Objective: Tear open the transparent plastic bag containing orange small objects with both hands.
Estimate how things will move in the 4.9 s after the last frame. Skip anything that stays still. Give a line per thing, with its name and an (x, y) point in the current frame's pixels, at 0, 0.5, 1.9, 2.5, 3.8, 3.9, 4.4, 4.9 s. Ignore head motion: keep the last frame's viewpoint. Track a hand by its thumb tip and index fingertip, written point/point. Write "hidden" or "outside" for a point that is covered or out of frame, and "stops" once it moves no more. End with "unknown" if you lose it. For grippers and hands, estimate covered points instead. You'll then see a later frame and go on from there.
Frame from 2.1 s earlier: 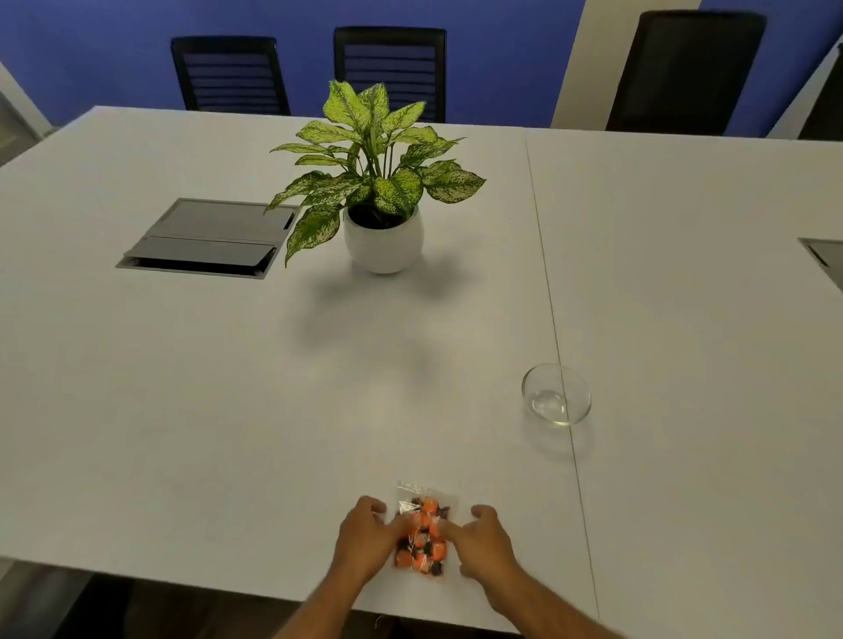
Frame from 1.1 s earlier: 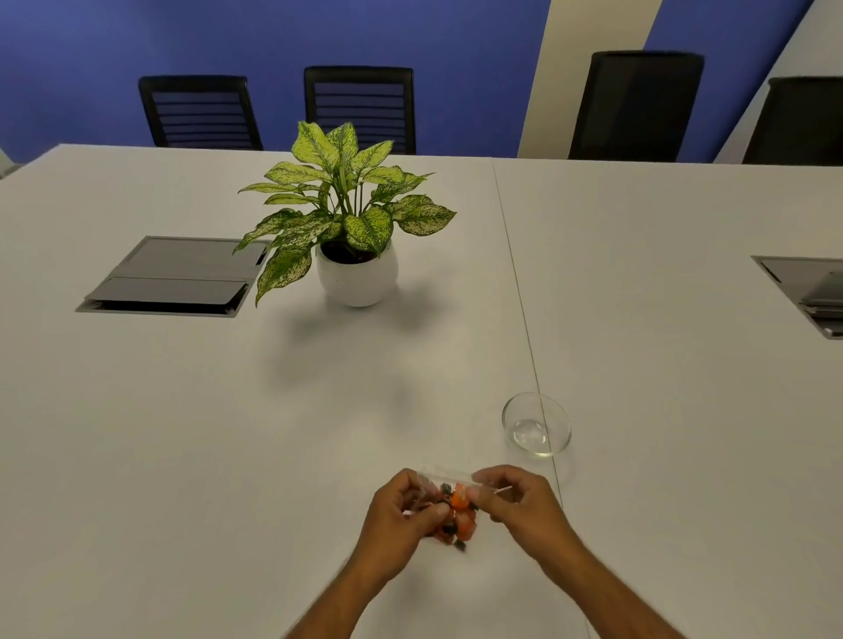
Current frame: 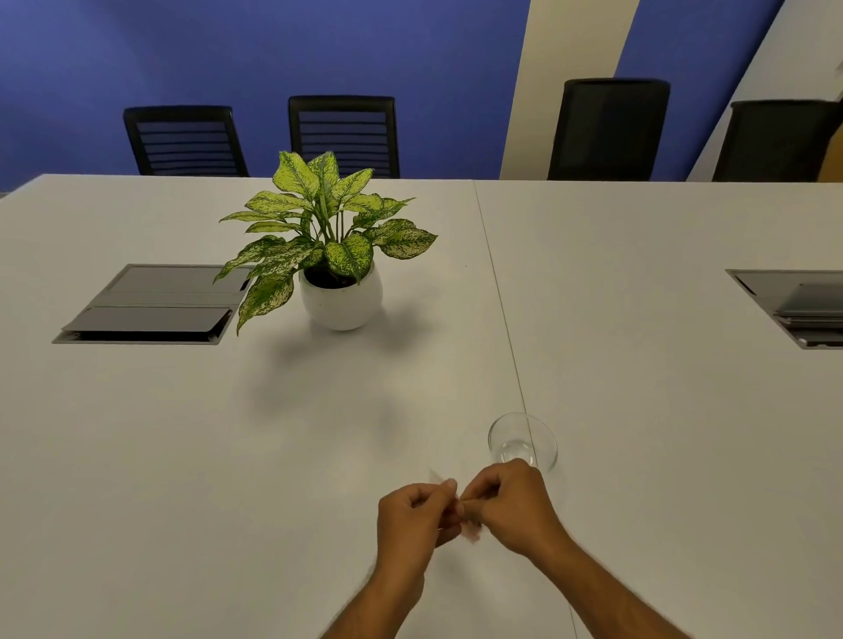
transparent plastic bag: (457, 509) (454, 506) (461, 497) (464, 494) (464, 483) (464, 483) (466, 487) (458, 478)
bunch of small orange and black pieces: (468, 526) (454, 531) (469, 524) (474, 524) (467, 505) (468, 505) (472, 514) (463, 504)
left hand: (450, 483)/(460, 500) (449, 482)/(456, 494) (451, 468)/(460, 479) (449, 477)/(460, 476) (451, 472)/(424, 452) (457, 473)/(428, 450) (455, 473)/(430, 451) (451, 465)/(433, 449)
right hand: (461, 507)/(460, 504) (453, 499)/(449, 487) (463, 491)/(473, 478) (461, 498)/(478, 474) (472, 483)/(478, 457) (469, 480)/(478, 455) (463, 476)/(475, 453) (460, 468)/(462, 452)

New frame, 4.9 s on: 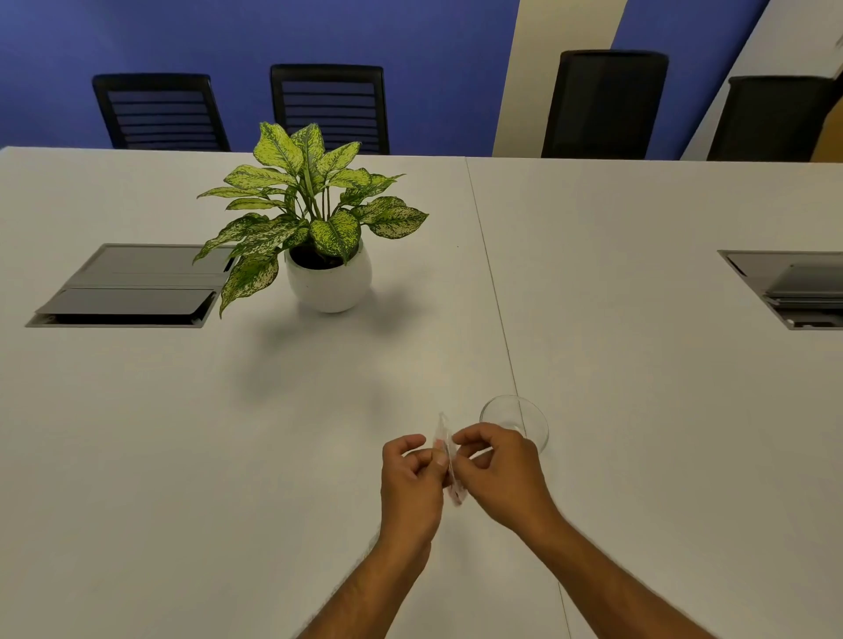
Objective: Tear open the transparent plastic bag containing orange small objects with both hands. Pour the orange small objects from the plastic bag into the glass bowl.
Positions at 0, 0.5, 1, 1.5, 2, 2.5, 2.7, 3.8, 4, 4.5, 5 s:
transparent plastic bag: (449, 462) (452, 463) (449, 473) (441, 452) (444, 471) (448, 472) (448, 470) (454, 489) (450, 492) (481, 470) (525, 451)
bunch of small orange and black pieces: (454, 489) (454, 476) (452, 481) (449, 485) (446, 490) hidden hidden (456, 488) (449, 493) (479, 471) (532, 460)
left hand: (443, 450)/(424, 434) (446, 457)/(432, 442) (438, 452)/(451, 476) (437, 452)/(444, 474) (431, 443)/(443, 469) (439, 447)/(448, 477) (436, 449)/(438, 481) (422, 489)/(433, 475) (479, 550)/(446, 443) (512, 474)/(496, 454) (506, 476)/(471, 416)
right hand: (452, 453)/(453, 437) (455, 448)/(452, 453) (452, 455)/(450, 468) (447, 449)/(444, 464) (447, 452)/(446, 464) (448, 455)/(448, 479) (447, 454)/(455, 476) (438, 492)/(465, 453) (435, 486)/(459, 453) (490, 444)/(456, 463) (523, 432)/(514, 431)

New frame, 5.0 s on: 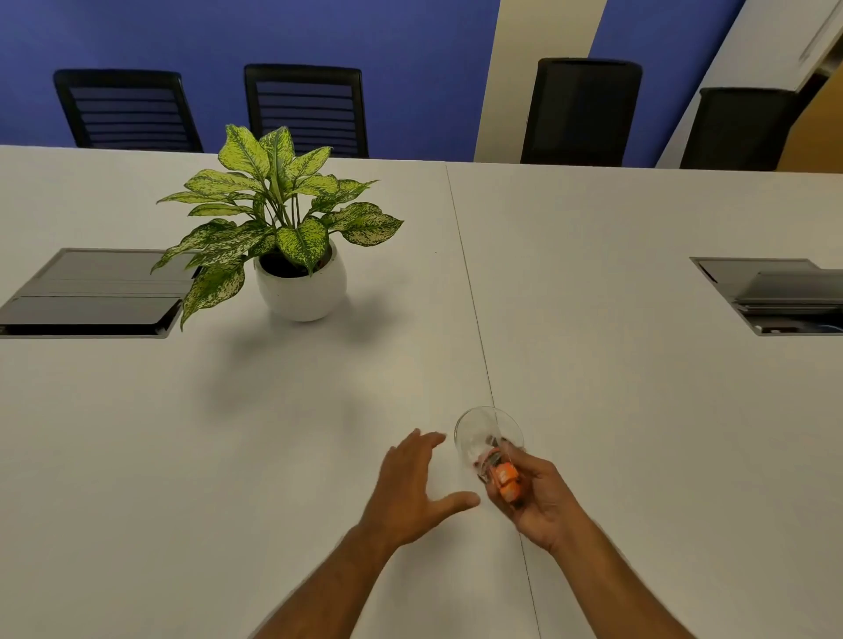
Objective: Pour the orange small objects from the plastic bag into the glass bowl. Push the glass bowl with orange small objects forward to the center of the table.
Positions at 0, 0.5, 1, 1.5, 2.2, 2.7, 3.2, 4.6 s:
transparent plastic bag: (498, 468) (520, 429) (500, 424) (497, 420) (486, 433) (429, 514) (412, 574) hidden
small glass bowl: (489, 437) (489, 437) (489, 437) (489, 437) (489, 437) (489, 437) (489, 437) (486, 408)
bunch of small orange and black pieces: (504, 477) (529, 422) (486, 434) (481, 445) (481, 445) (481, 445) (481, 445) (485, 412)
left hand: (478, 495)/(444, 431) (397, 548)/(365, 502) (395, 544)/(362, 491) (396, 544)/(362, 492) (400, 498)/(367, 477) (398, 482)/(405, 504) (386, 540)/(369, 547) (468, 388)/(460, 394)
right hand: (495, 448)/(487, 447) (506, 429)/(526, 420) (495, 424)/(506, 408) (499, 413)/(496, 400) (499, 419)/(497, 414) (451, 498)/(451, 508) (433, 556)/(449, 556) (531, 392)/(508, 394)

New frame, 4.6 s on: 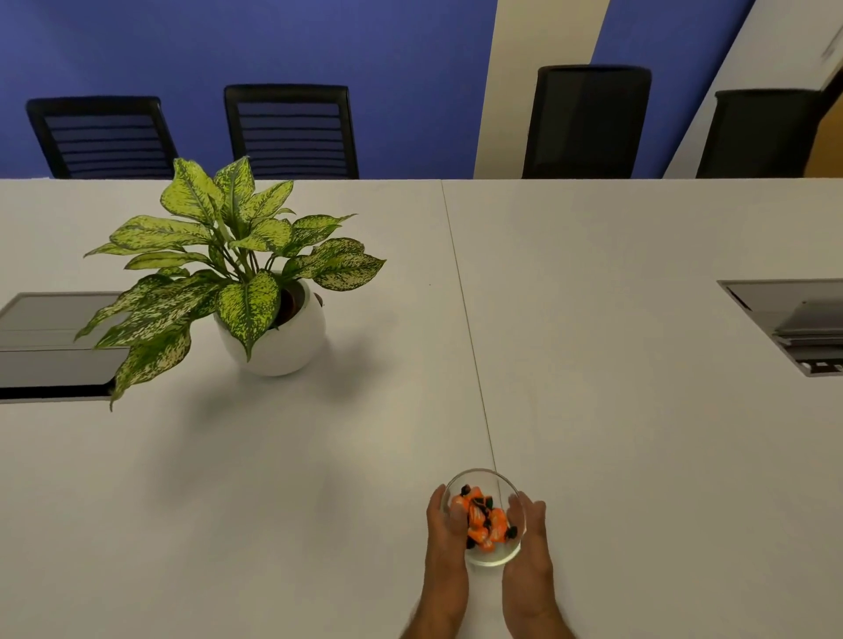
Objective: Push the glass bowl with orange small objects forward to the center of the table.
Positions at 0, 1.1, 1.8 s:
small glass bowl: (483, 518) (450, 319) (447, 328)
bunch of small orange and black pieces: (482, 519) (449, 323) (447, 332)
left hand: (460, 489)/(452, 480) (425, 294)/(425, 307) (424, 304)/(424, 316)
right hand: (541, 504)/(512, 479) (481, 296)/(473, 306) (475, 306)/(469, 317)

